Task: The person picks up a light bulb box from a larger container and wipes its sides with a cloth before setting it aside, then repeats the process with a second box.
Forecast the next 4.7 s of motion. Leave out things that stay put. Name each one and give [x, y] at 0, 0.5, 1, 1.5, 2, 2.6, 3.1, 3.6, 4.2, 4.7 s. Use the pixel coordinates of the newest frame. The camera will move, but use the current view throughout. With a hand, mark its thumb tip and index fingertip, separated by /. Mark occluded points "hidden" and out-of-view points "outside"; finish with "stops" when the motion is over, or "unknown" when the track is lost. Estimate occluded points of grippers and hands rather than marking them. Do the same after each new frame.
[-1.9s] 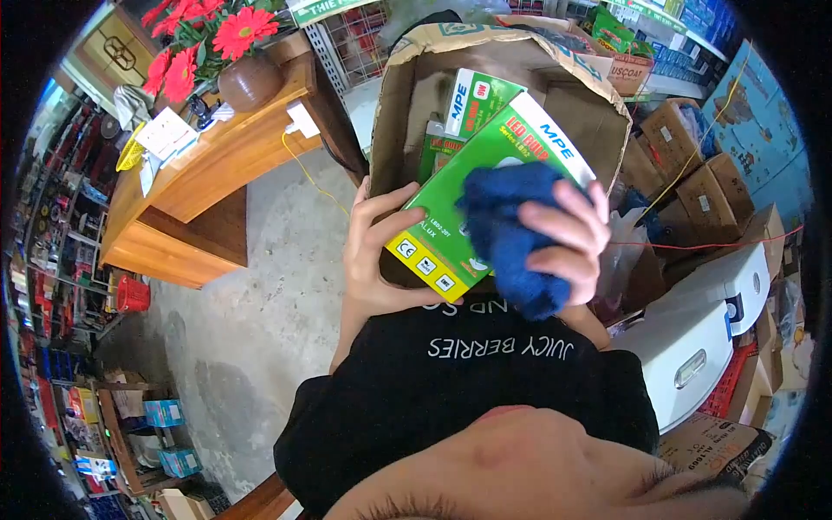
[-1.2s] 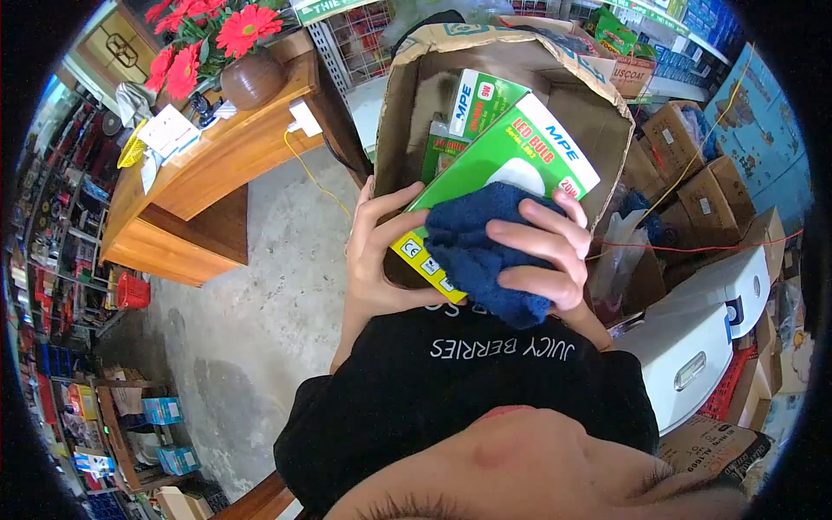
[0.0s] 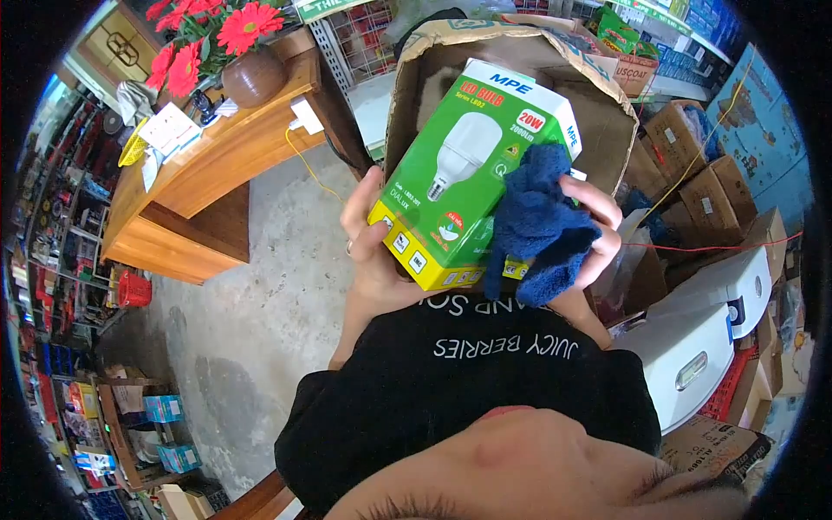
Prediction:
dark blue cloth: [539, 224] [505, 236] [498, 250] [524, 240] [487, 270] [498, 265] [511, 253] stops
left hand: [469, 265]/[382, 219] [458, 268]/[384, 230] [464, 250]/[404, 222] [463, 245]/[400, 214] [461, 248]/[395, 207] [464, 256]/[390, 207] [464, 255]/[396, 209] stops
right hand: [523, 225]/[565, 218] [500, 261]/[536, 250] [511, 273]/[532, 259] [519, 258]/[554, 246] [501, 290]/[515, 279] [499, 294]/[521, 278] [507, 275]/[539, 262] stops

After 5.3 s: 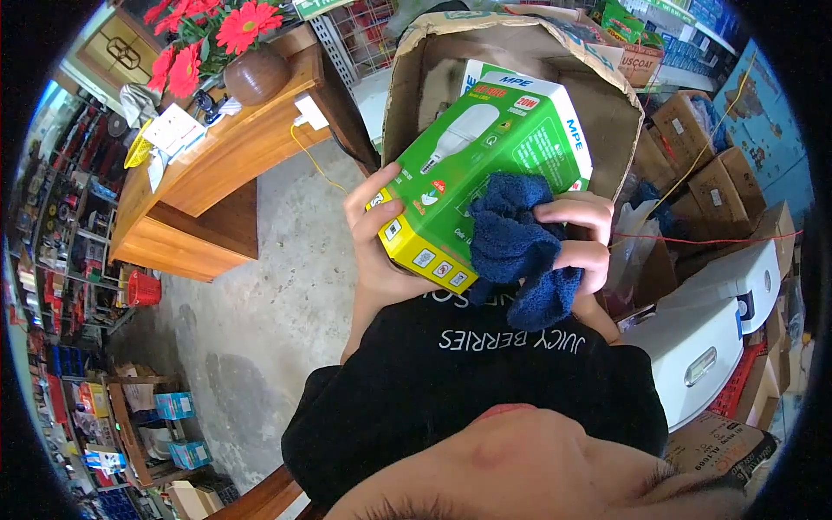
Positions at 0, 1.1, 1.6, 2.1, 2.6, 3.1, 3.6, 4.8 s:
dark blue cloth: [521, 244] [504, 266] [581, 207] [596, 201] [595, 202] [595, 202] [595, 204] [537, 238]
right hand: [511, 266]/[550, 254] [508, 293]/[531, 276] [563, 204]/[600, 215] [575, 191]/[614, 211] [572, 191]/[613, 211] [566, 192]/[611, 209] [566, 194]/[611, 209] [530, 245]/[562, 247]

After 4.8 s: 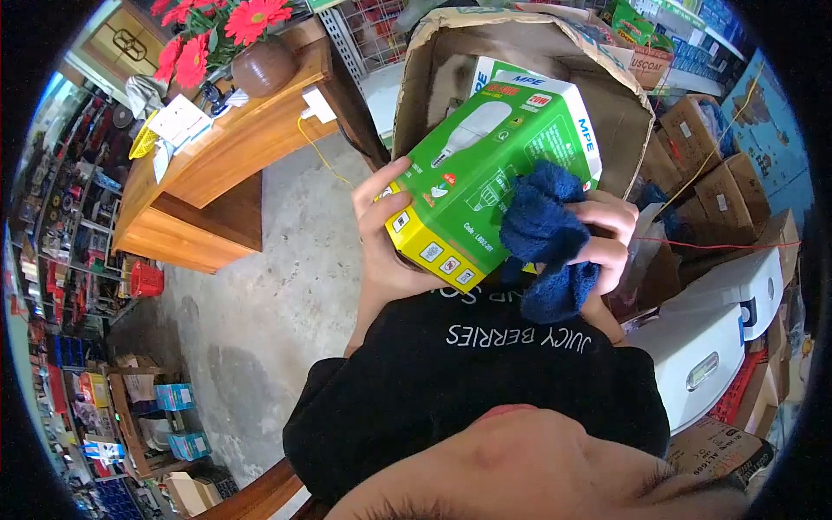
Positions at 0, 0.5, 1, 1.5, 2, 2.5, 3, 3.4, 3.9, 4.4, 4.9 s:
dark blue cloth: [547, 237] [575, 221] [569, 225] [572, 226] [573, 226] [573, 226] [576, 217] [542, 235] [555, 227] [590, 204] [615, 200]
right hand: [540, 243]/[572, 246] [555, 214]/[598, 223] [547, 226]/[591, 230] [545, 222]/[593, 228] [550, 219]/[594, 228] [550, 218]/[595, 226] [555, 212]/[597, 224] [538, 255]/[566, 248] [544, 250]/[577, 244] [565, 226]/[603, 220] [588, 194]/[630, 207]

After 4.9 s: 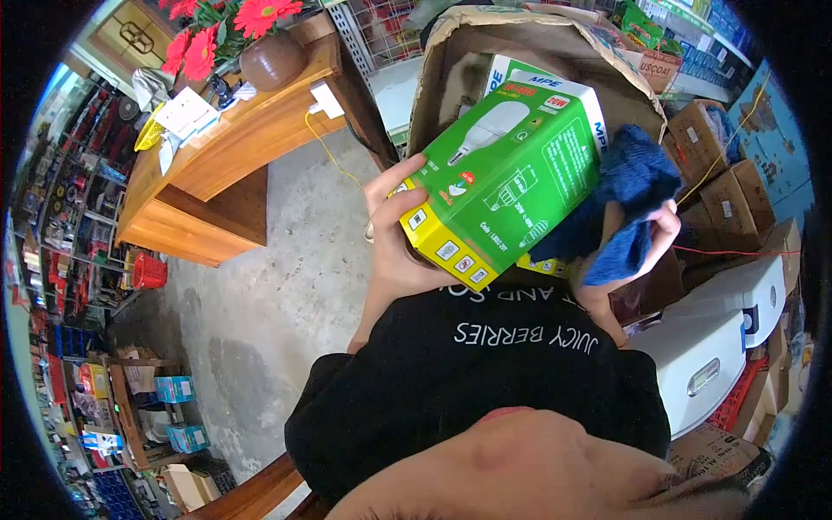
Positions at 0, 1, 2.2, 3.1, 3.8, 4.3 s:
dark blue cloth: [624, 203] [610, 209] [560, 240] [588, 219] [606, 212] [599, 218]
left hand: [488, 253]/[422, 190] [469, 227]/[385, 186] [478, 248]/[389, 185] [477, 247]/[391, 187] stops
right hand: [597, 196]/[638, 210] [570, 209]/[638, 196] [551, 248]/[576, 210] [561, 218]/[609, 202] [569, 213]/[616, 199] [566, 224]/[620, 198]

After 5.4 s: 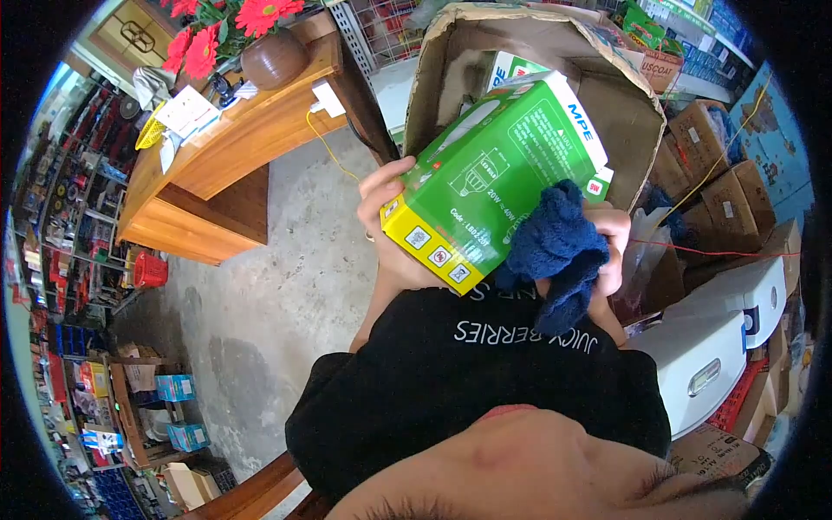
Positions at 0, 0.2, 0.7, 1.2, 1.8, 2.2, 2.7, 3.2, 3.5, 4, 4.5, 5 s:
dark blue cloth: [558, 250] [598, 225] [597, 225] [581, 233] [593, 225] [584, 232] [597, 224] [593, 228] [585, 232] stops
right hand: [554, 262]/[580, 238] [572, 230]/[614, 211] [555, 233]/[607, 212] [557, 235]/[601, 211] [554, 229]/[607, 208] [555, 239]/[598, 213] [568, 225]/[601, 213] [557, 233]/[604, 212] [556, 237]/[575, 224] [559, 234]/[591, 210] stops

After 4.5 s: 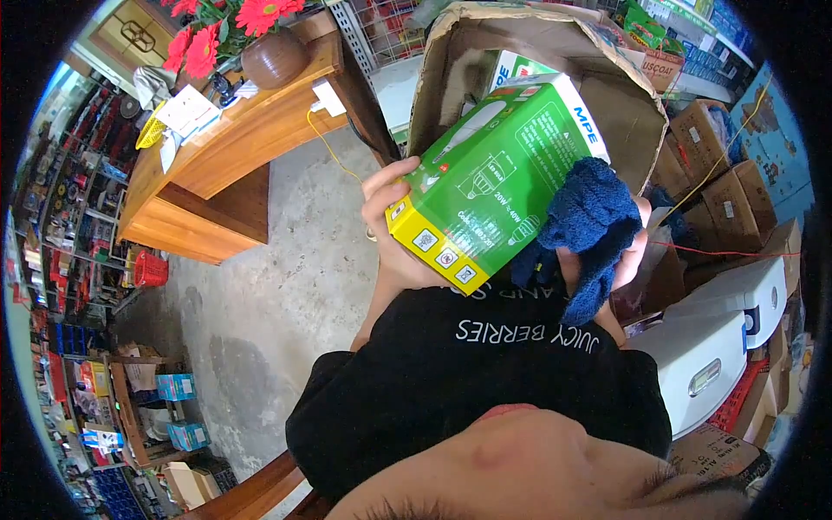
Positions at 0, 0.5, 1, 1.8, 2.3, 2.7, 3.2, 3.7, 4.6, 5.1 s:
dark blue cloth: [586, 231] [587, 230] [586, 231] [587, 233] [604, 219] [604, 224] [603, 219] [615, 213] [603, 224] [592, 230]
left hand: [479, 240]/[400, 183] [479, 237]/[400, 184] [479, 243]/[401, 185] [479, 247]/[402, 186] [476, 244]/[403, 186] [476, 252]/[402, 185] [478, 254]/[402, 184] [477, 258]/[402, 184] [478, 253]/[401, 186] [478, 251]/[402, 185]
right hand: [563, 234]/[602, 204] [559, 233]/[599, 207] [561, 231]/[595, 210] [559, 233]/[598, 214] [568, 224]/[624, 205] [564, 229]/[617, 211] [567, 221]/[610, 212] [580, 220]/[637, 200] [565, 228]/[622, 209] [556, 228]/[609, 217]

